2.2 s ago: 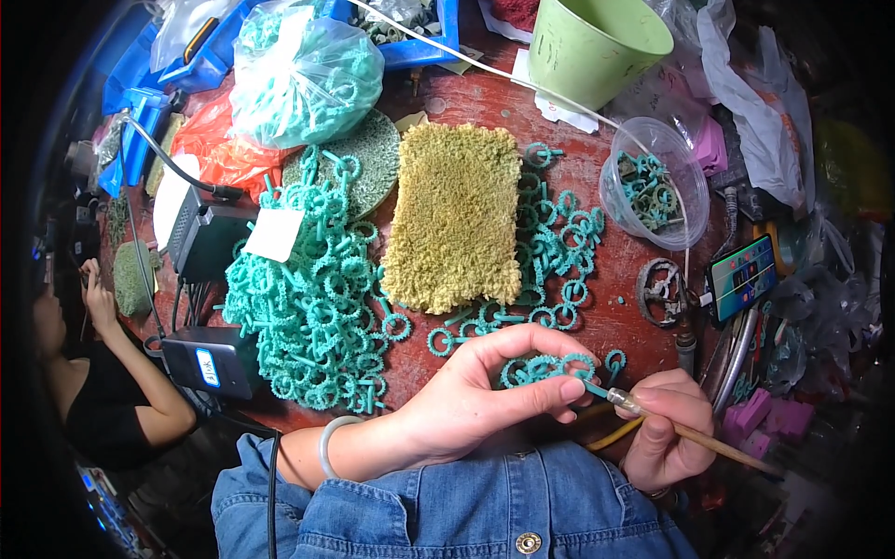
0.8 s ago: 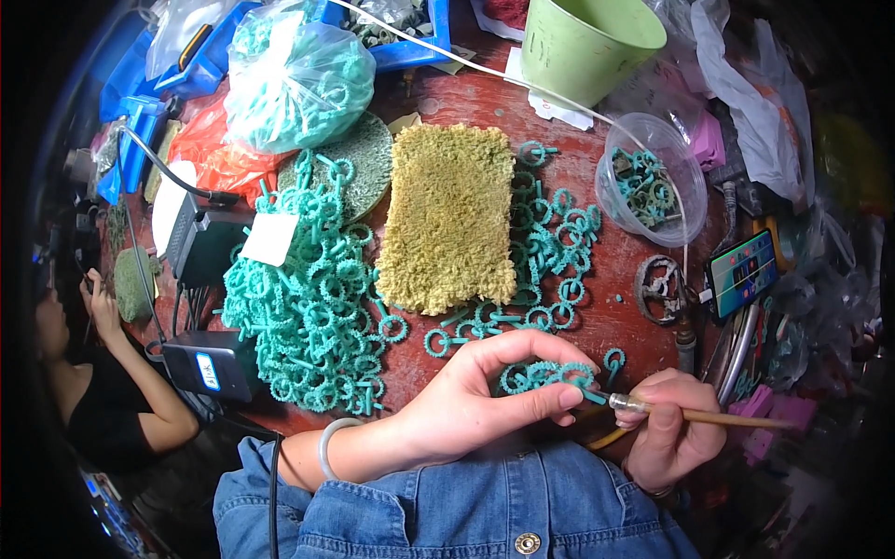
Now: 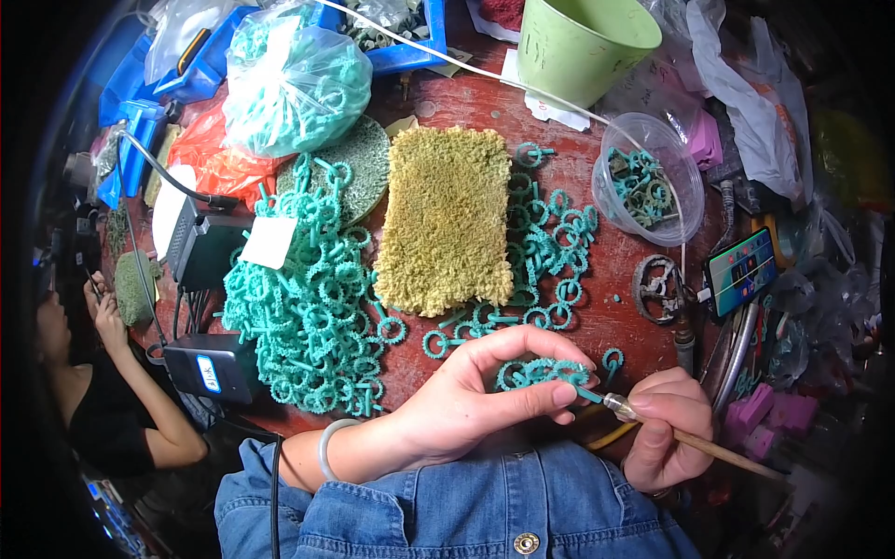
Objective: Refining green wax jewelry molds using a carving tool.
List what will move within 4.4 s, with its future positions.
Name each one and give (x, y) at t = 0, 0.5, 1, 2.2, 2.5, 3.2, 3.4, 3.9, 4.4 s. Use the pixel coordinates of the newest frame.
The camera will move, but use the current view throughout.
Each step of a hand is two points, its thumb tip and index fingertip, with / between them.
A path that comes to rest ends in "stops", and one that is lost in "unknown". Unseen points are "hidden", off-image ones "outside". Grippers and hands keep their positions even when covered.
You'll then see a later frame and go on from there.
wooden-handled carving knife: (680, 436) (680, 438) (670, 449) (659, 446) (658, 446) (659, 446) (663, 444) (665, 438) (662, 447)
bunch of green wax ring molds: (544, 375) (545, 374) (542, 372) (545, 359) stops
left hand: (560, 396)/(578, 365) (559, 395)/(578, 360) (557, 390)/(576, 359) (550, 368)/(566, 329) unknown
right hand: (640, 423)/(646, 396) (643, 425)/(651, 394) (629, 438)/(641, 402) (615, 432)/(628, 401) (612, 433)/(628, 398) (611, 426)/(626, 399) (619, 427)/(630, 398) (617, 433)/(637, 393) (614, 434)/(632, 401)

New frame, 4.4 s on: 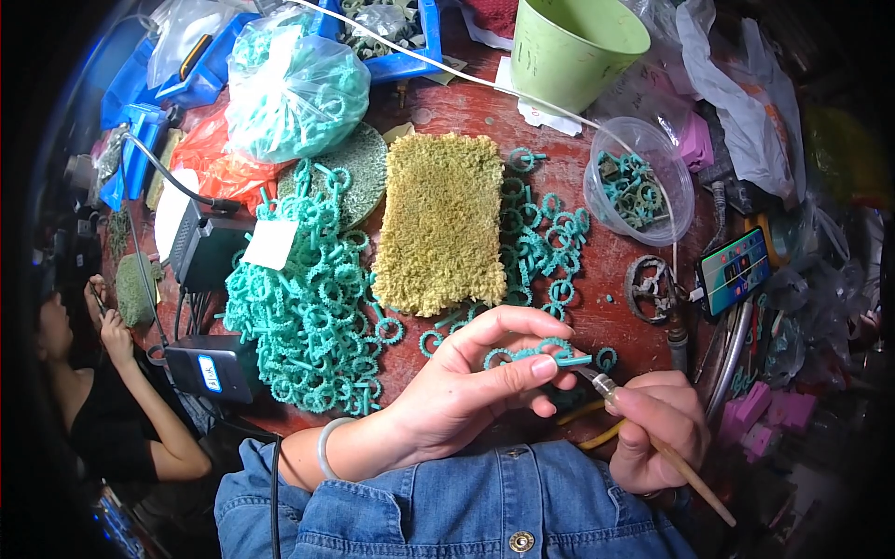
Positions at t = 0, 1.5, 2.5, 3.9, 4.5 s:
wooden-handled carving knife: (654, 440) (649, 435) (659, 433) (690, 402) (691, 406)
bunch of green wax ring molds: (538, 354) (538, 351) (538, 352) (543, 381) (543, 380)
left hand: (543, 365)/(556, 330) (540, 361)/(551, 329) (543, 361)/(557, 330) (560, 400)/(581, 373) (558, 394)/(580, 371)
right hand: (607, 428)/(623, 395) (599, 415)/(615, 392) (614, 421)/(634, 389) (665, 408)/(648, 382) (666, 412)/(649, 385)

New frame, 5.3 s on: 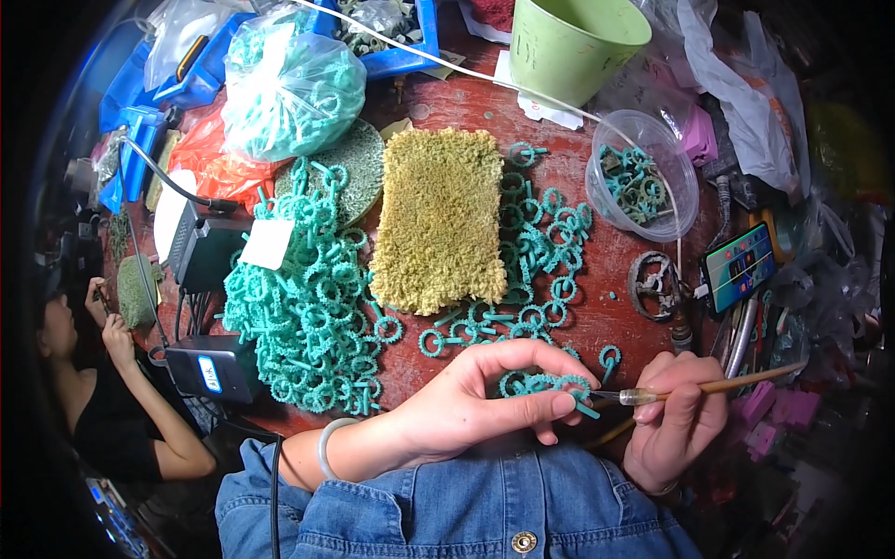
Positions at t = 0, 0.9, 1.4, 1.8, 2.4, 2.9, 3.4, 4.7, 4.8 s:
wooden-handled carving knife: (696, 389) (694, 391) (694, 405) (639, 405) (632, 409) (657, 397) (637, 426) (632, 396) (632, 396)
bunch of green wax ring molds: (545, 386) (543, 382) (542, 380) (543, 374) (542, 394) (562, 396) (538, 391) (542, 379) (541, 379)
right hand: (687, 388)/(657, 381) (685, 395)/(654, 384) (670, 389)/(657, 370) (571, 397)/(611, 378) (581, 390)/(605, 387) (585, 400)/(633, 370) (564, 420)/(600, 416) (583, 388)/(607, 365) (581, 390)/(605, 366)

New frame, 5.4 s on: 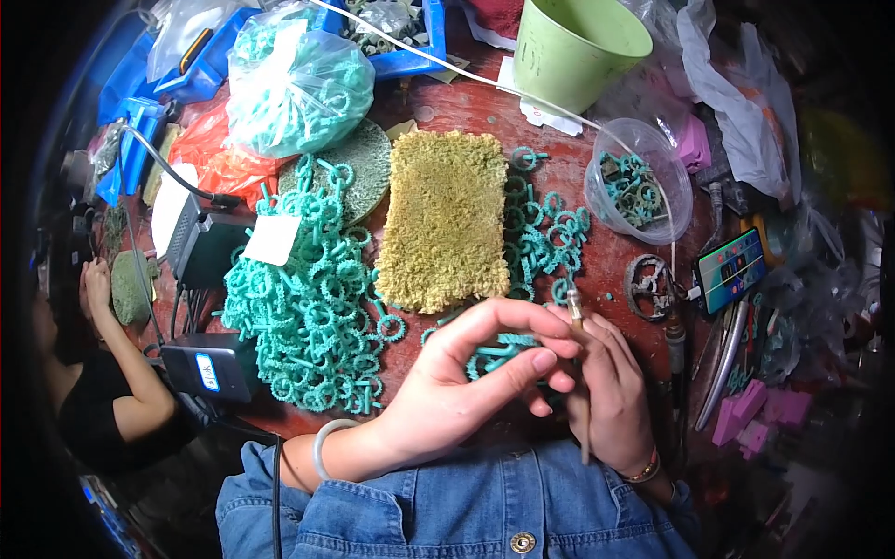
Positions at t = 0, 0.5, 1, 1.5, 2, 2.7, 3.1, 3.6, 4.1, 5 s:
wooden-handled carving knife: (582, 366) (652, 375) (652, 383) (684, 411) (682, 412) (639, 401) (638, 400) (698, 383) (668, 412) (661, 409)
bunch of green wax ring molds: (501, 355) (522, 366) (542, 384) (539, 370) (539, 369) (543, 373) (541, 371) (532, 356) (528, 326) (533, 359)
soldering iron: (675, 340) (675, 340) (675, 340) (675, 340) (675, 340) (675, 340) (675, 340) (678, 345) (647, 382) (635, 380)
left hand: (542, 363)/(553, 329) (566, 383)/(572, 341) (573, 407)/(585, 366) (560, 382)/(578, 353) (561, 385)/(576, 353) (570, 402)/(585, 348) (568, 399)/(585, 347) (552, 378)/(562, 320) (535, 342)/(544, 286) (556, 384)/(564, 330)
right hand: (571, 368)/(563, 325) (593, 388)/(625, 349) (601, 389)/(615, 359) (651, 409)/(656, 373) (638, 405)/(644, 378) (586, 390)/(625, 368) (584, 391)/(622, 368) (677, 361)/(697, 348) (637, 394)/(655, 366) (621, 397)/(646, 366)

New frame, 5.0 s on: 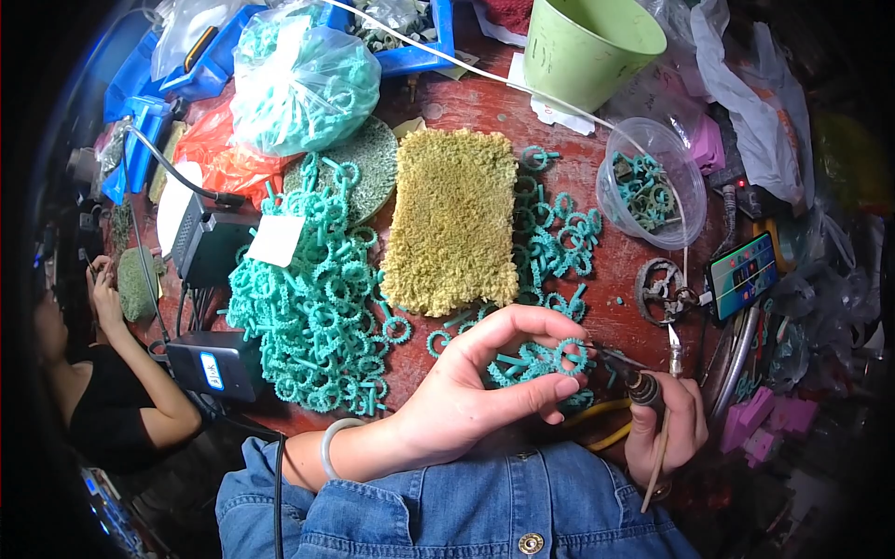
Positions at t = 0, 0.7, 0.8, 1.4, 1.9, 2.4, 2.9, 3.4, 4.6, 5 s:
wooden-handled carving knife: (667, 416) (666, 416) (682, 424) (702, 390) (650, 420) (658, 398) (652, 387) (658, 422) (677, 425) (653, 436)
bunch of green wax ring molds: (538, 363) (539, 362) (539, 363) (543, 368) (554, 370) (557, 379) (553, 377) (544, 373) (547, 362) (543, 359)
soldering iron: (642, 387) (641, 391) (666, 398) (688, 345) stops
left hand: (562, 390)/(571, 335) (562, 391)/(572, 336) (563, 389)/(573, 336) (545, 339)/(582, 329) (561, 363)/(591, 346) (578, 402)/(593, 341) (574, 402)/(593, 352) (570, 396)/(582, 360) (548, 350)/(567, 333) (549, 356)/(564, 329)
right hand: (627, 403)/(654, 372) (629, 407)/(656, 374) (653, 407)/(675, 375) (691, 358)/(710, 346) (586, 400)/(606, 387) (604, 386)/(628, 375) (605, 386)/(621, 368) (640, 417)/(651, 372) (640, 406)/(650, 380) (607, 423)/(623, 391)

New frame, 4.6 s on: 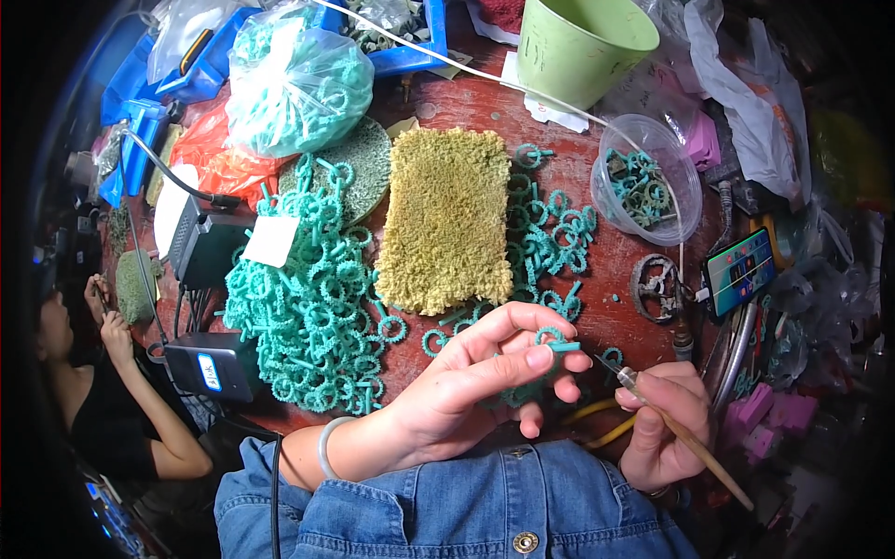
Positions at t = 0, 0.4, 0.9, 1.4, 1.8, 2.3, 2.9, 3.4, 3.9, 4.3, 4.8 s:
wooden-handled carving knife: (673, 425) (648, 436) (671, 441) (647, 412) (648, 401) (656, 434) (649, 436) (651, 437) (663, 436) (618, 362) (584, 367)
bunch of green wax ring molds: (540, 361) (536, 358) (538, 357) (547, 373) (544, 371) (539, 372) (537, 371) (537, 372) (539, 373) (541, 372) (523, 376)
left hand: (541, 348)/(561, 331) (542, 354)/(558, 328) (552, 368)/(563, 336) (570, 399)/(583, 342) (561, 394)/(575, 337) (563, 398)/(572, 345) (564, 400)/(569, 348) (565, 401)/(571, 352) (565, 402)/(571, 353) (557, 398)/(568, 342) (532, 393)/(539, 355)
right hand: (635, 405)/(645, 378) (602, 423)/(617, 390) (611, 410)/(631, 383) (594, 396)/(622, 382) (599, 391)/(627, 370) (620, 427)/(618, 387) (609, 423)/(611, 387) (607, 423)/(612, 386) (632, 416)/(634, 386) (595, 364)/(598, 323) (582, 368)/(582, 326)

